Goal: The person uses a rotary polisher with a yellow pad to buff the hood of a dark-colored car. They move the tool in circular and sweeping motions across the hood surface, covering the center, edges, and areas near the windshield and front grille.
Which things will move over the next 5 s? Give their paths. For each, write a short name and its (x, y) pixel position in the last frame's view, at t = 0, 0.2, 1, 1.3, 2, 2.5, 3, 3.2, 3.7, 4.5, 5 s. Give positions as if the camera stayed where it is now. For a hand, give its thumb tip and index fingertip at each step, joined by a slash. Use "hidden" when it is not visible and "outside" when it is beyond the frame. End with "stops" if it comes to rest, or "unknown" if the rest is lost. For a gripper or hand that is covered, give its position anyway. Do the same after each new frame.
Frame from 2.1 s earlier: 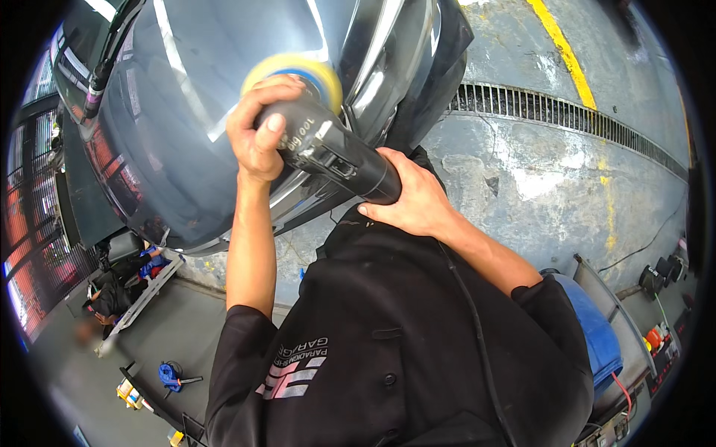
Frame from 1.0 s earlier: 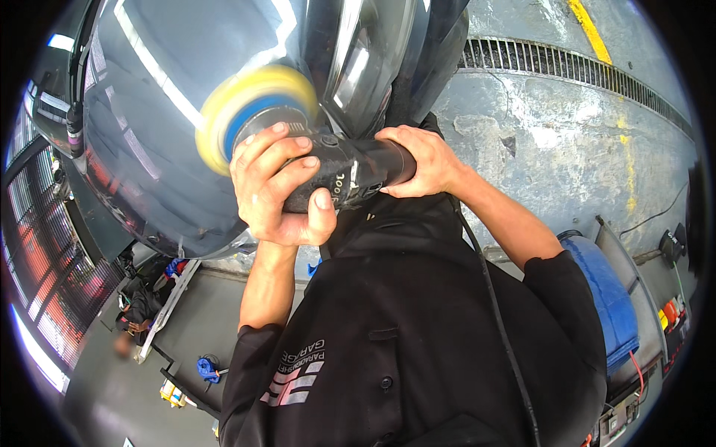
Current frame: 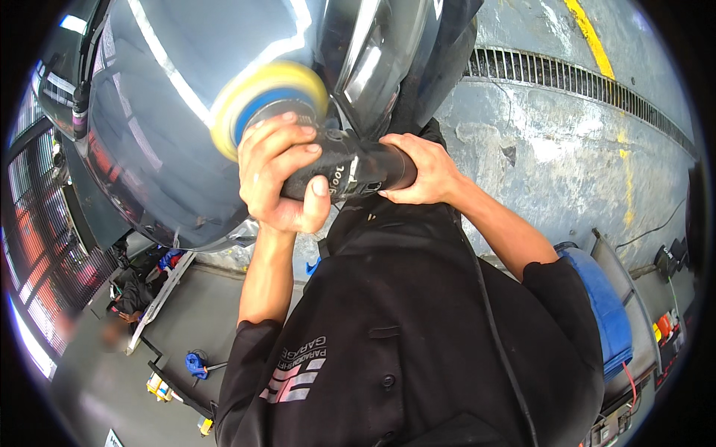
black rotary polisher with yellow pad: (315, 151) (315, 150) (279, 107) (273, 93) (247, 63) (223, 35) (211, 22) (204, 17) (213, 17) (219, 7) outside
left hand: (324, 170)/(311, 148) (290, 147)/(285, 113) (203, 76)/(227, 44) (186, 61)/(213, 27) (155, 31)/outside (128, 32)/outside (122, 20)/outside (119, 15)/outside (138, 1)/outside outside unknown

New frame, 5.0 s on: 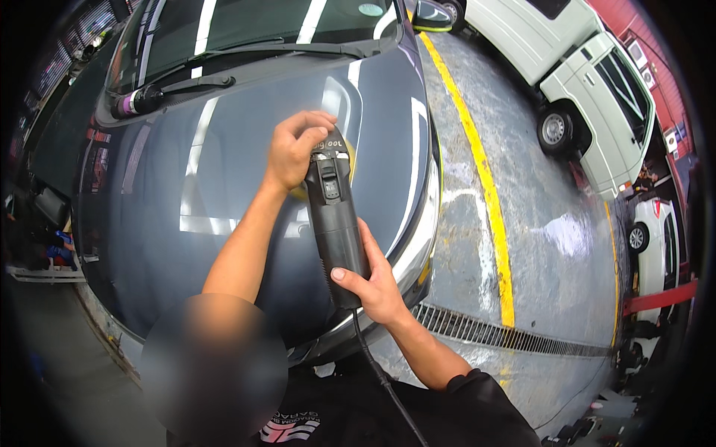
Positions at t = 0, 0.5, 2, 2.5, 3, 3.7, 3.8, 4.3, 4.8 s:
black rotary polisher with yellow pad: (333, 207) (340, 176) (327, 121) (310, 110) (308, 110) (322, 133) (320, 136) (316, 159) (317, 182)
left hand: (320, 129)/(329, 129) (324, 98)/(333, 99) (305, 53)/(318, 52) (286, 45)/(298, 45) (285, 45)/(297, 45) (302, 60)/(314, 61) (301, 63)/(314, 62) (300, 79)/(312, 79) (301, 99)/(312, 98)
right hand: (333, 270)/(355, 221) (344, 234)/(360, 186) (342, 145)/(351, 125) (331, 127)/(330, 113) (325, 125)/(329, 110) (337, 153)/(338, 135) (336, 158)/(339, 142) (329, 188)/(341, 165) (328, 220)/(341, 192)

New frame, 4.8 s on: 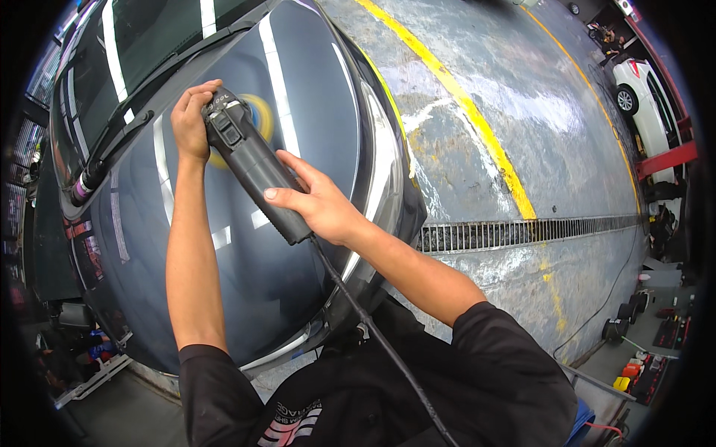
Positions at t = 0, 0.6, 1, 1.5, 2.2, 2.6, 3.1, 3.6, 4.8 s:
black rotary polisher with yellow pad: (251, 160) (245, 132) (250, 131) (257, 170) (264, 208) (271, 228) (277, 264) (280, 267) (288, 286)
left hand: (202, 94)/(214, 87) (202, 72)/(214, 64) (206, 72)/(218, 64) (210, 103)/(221, 96) (214, 135)/(223, 129) (221, 157)/(230, 149) (226, 195)/(232, 188) (226, 210)/(232, 202) (246, 252)/(250, 226)
right hand: (266, 192)/(280, 156) (258, 156)/(273, 128) (260, 156)/(276, 128) (271, 204)/(287, 167) (281, 251)/(293, 205) (292, 274)/(304, 226) (294, 321)/(304, 260) (298, 325)/(305, 268) (307, 340)/(312, 292)

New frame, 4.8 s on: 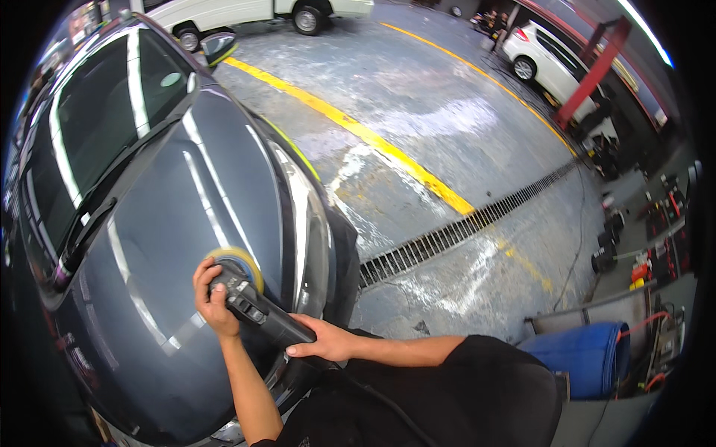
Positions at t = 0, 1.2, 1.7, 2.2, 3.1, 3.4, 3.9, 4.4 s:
black rotary polisher with yellow pad: (260, 310) (208, 229) (193, 191) (173, 176) (207, 195) (233, 225) (259, 275) (266, 302)
left hand: (220, 286)/(219, 268) (161, 195)/(166, 183) (148, 159)/(154, 149) (126, 143)/(132, 136) (165, 149)/(170, 144) (188, 174)/(190, 169) (215, 227)/(214, 219) (222, 259)/(224, 249)
right hand: (288, 351)/(282, 318) (230, 271)/(228, 222) (210, 228)/(211, 180) (186, 182)/(187, 158) (220, 214)/(226, 191) (257, 254)/(255, 219) (290, 319)/(284, 275) (298, 353)/(289, 303)

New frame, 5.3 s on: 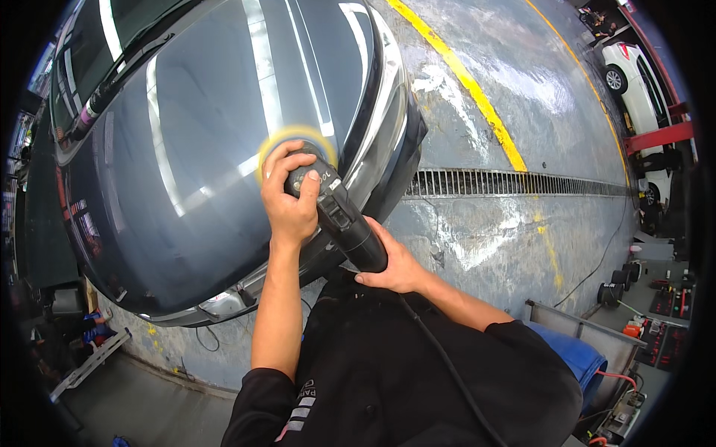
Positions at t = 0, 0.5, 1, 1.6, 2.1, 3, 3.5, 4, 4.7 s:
black rotary polisher with yellow pad: (327, 201) (326, 218) (350, 164) (335, 158) (329, 165) (325, 181) (299, 211) (268, 268) (314, 218)
left hand: (314, 173)/(310, 158) (320, 220)/(312, 209) (371, 160)/(342, 139) (368, 165)/(341, 163) (367, 186)/(337, 182) (365, 209)/(340, 201) (323, 247)/(293, 244) (274, 306)/(242, 297) (331, 245)/(299, 237)
right hand: (359, 279)/(364, 217) (385, 273)/(368, 223) (418, 215)/(397, 169) (423, 188)/(401, 164) (417, 191)/(386, 156) (410, 197)/(383, 170) (387, 220)/(359, 186) (348, 273)/(322, 232) (394, 243)/(371, 202)

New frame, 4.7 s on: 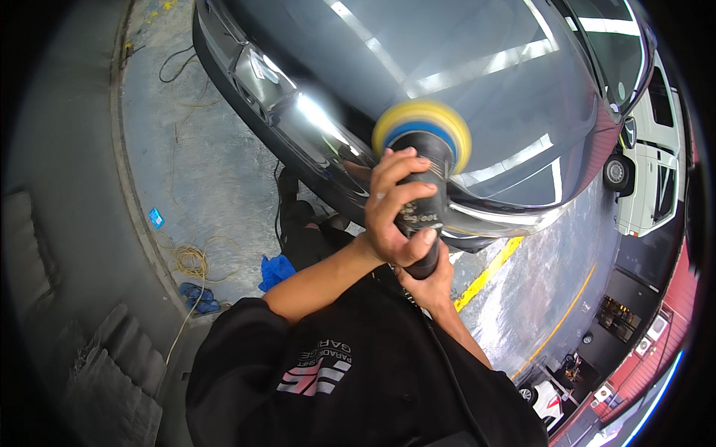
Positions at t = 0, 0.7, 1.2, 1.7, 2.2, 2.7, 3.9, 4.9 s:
black rotary polisher with yellow pad: (421, 184) (309, 118) (318, 115) (393, 176) (449, 212) (434, 181) (321, 62) (442, 141)
left hand: (431, 229)/(429, 187) (288, 109)/(285, 77) (302, 95)/(302, 64) (407, 188)/(418, 156) (474, 246)/(491, 226) (461, 198)/(479, 188) (321, 26)/(337, 9) (470, 124)/(482, 107)
right hand: (397, 267)/(430, 232) (292, 216)/(332, 173) (284, 215)/(340, 163) (339, 263)/(391, 225) (379, 273)/(406, 252) (361, 250)/(392, 227) (262, 164)/(343, 108) (373, 222)/(439, 183)

